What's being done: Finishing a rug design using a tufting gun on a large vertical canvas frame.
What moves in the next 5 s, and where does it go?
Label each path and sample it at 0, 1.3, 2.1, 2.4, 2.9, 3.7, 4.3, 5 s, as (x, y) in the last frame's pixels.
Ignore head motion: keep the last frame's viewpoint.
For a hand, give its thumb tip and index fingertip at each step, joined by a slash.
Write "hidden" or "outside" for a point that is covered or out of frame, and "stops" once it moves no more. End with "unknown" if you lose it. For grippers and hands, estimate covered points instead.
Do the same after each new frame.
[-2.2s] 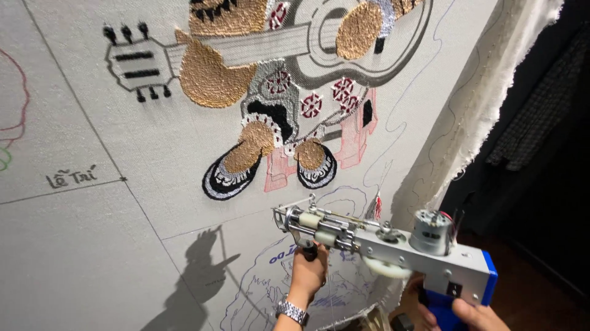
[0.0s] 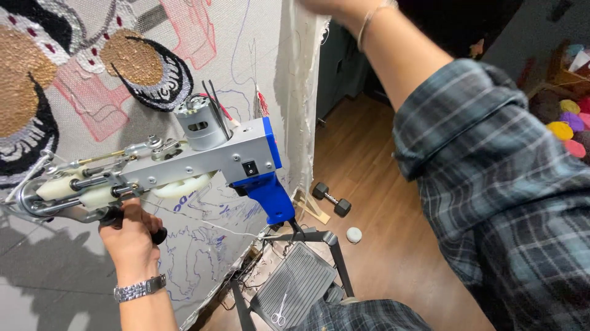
silver and blue tufting gun: (189, 167) (246, 139) (254, 114) (245, 112) (241, 114) (262, 101) (294, 94) (283, 74)
left hand: (132, 196)/(134, 208) (182, 179)/(192, 185) (177, 148)/(183, 151) (169, 149)/(176, 155) (161, 152)/(168, 159) (177, 142)/(180, 150) (207, 129)/(206, 137) (202, 112)/(204, 121)

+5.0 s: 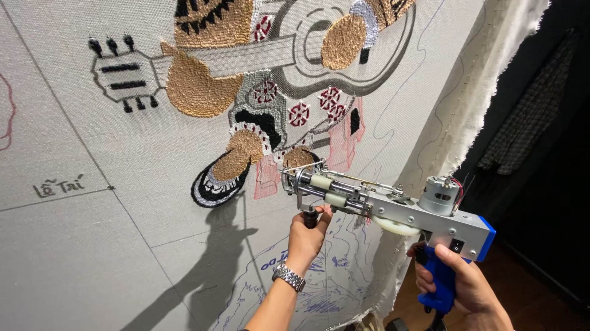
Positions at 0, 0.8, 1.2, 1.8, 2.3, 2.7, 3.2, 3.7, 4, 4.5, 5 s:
silver and blue tufting gun: (406, 213) (394, 189) (392, 189) (391, 187) (388, 186) (373, 181) (349, 176) (345, 180) (343, 179) (345, 177) (347, 175)
left hand: (331, 211)/(328, 215) (329, 180)/(324, 177) (330, 180)/(324, 178) (328, 178)/(323, 176) (327, 177)/(322, 176) (319, 172)/(315, 169) (305, 166)/(303, 165) (304, 167)/(299, 166) (304, 166)/(299, 164) (303, 163)/(300, 160) (303, 161)/(300, 157)
right hand: (439, 246)/(412, 253) (414, 226)/(404, 229) (413, 226)/(405, 226) (405, 223)/(399, 228) (405, 221)/(399, 226) (383, 213)/(377, 219) (351, 207)/(352, 210) (341, 212)/(344, 214) (339, 211)/(341, 215) (339, 207)/(338, 214) (340, 205)/(338, 214)

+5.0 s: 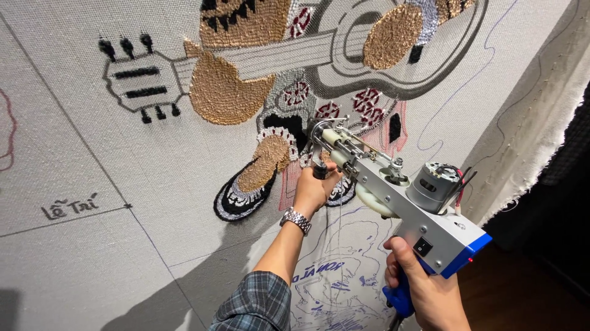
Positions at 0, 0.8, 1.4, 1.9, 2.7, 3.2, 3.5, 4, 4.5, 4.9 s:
silver and blue tufting gun: (396, 198) (397, 196) (430, 206) (465, 217) (449, 222) (437, 235) (433, 233) (429, 231) (413, 224) (389, 220)
left hand: (340, 175)/(335, 170) (338, 172)/(336, 168) (361, 186)/(358, 191) (381, 195)/(377, 197) (375, 210)/(374, 209) (369, 223)/(367, 223) (367, 222)/(367, 222) (364, 218)/(362, 220) (352, 211)/(349, 213) (340, 204)/(336, 207)
right hand: (394, 241)/(388, 247) (395, 237)/(384, 241) (442, 255)/(434, 252) (489, 272)/(460, 264) (468, 275)/(450, 269) (459, 288)/(440, 281) (456, 283)/(436, 279) (449, 279)/(431, 277) (426, 273)/(409, 273) (395, 267)/(385, 266)

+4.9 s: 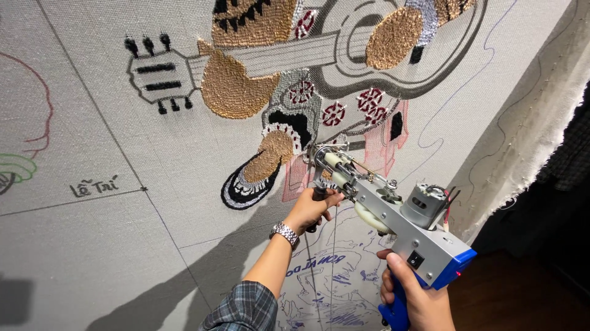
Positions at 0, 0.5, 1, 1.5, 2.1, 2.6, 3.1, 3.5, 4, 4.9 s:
silver and blue tufting gun: (389, 213) (377, 219) (381, 217) (382, 215) (381, 214) (377, 215) (377, 212) (374, 214) (377, 213) (379, 212)
left hand: (342, 196)/(339, 199) (338, 198)/(334, 197) (316, 189)/(308, 199) (316, 188)/(304, 196) (319, 185)/(310, 195) (322, 182)/(314, 191) (321, 179)/(316, 188) (322, 177)/(314, 189) (321, 174)/(311, 185) (322, 171)/(314, 182)
right hand: (391, 257)/(382, 256) (376, 261)/(384, 252) (380, 255)/(364, 259) (382, 250)/(365, 259) (377, 250)/(364, 256) (367, 252)/(363, 257) (365, 251)/(366, 254) (362, 254)/(368, 262) (363, 250)/(369, 256) (368, 248)/(373, 249)

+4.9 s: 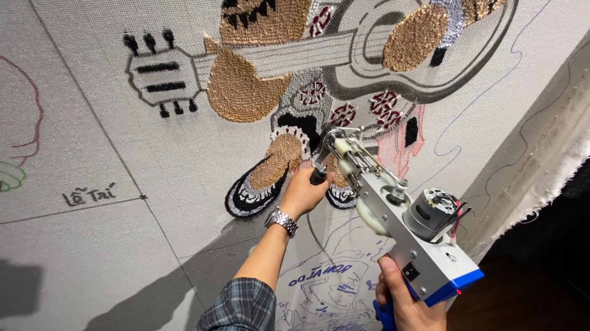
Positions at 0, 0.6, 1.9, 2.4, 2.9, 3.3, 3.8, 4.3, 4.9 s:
silver and blue tufting gun: (395, 221) (396, 218) (400, 206) (401, 202) (403, 196) (405, 190) (408, 188) (411, 185) (486, 222)
left hand: (335, 176)/(326, 186) (335, 174)/(323, 186) (338, 161)/(327, 174) (338, 157)/(329, 169) (338, 153)/(331, 163) (339, 148)/(327, 163) (341, 146)/(333, 158) (343, 143)/(333, 157) (403, 195)/(405, 184)
right hand: (384, 260)/(389, 260) (383, 258)/(389, 259) (388, 248)/(390, 252) (386, 242)/(383, 246) (388, 237)/(385, 240) (392, 233)/(387, 238) (396, 231)/(391, 238) (399, 227)/(391, 231) (512, 276)/(486, 259)

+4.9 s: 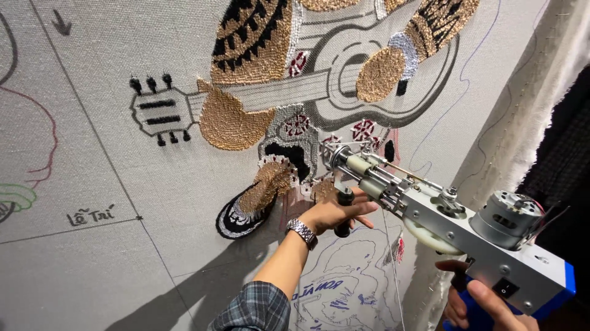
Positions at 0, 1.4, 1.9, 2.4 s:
silver and blue tufting gun: (447, 226) (191, 226) (220, 239) (257, 267)
white yarn strand: (395, 276) (293, 327) (446, 180) outside
left hand: (371, 208)/(375, 197) (152, 273)/(159, 266) (172, 285)/(173, 291) (196, 306)/(200, 312)

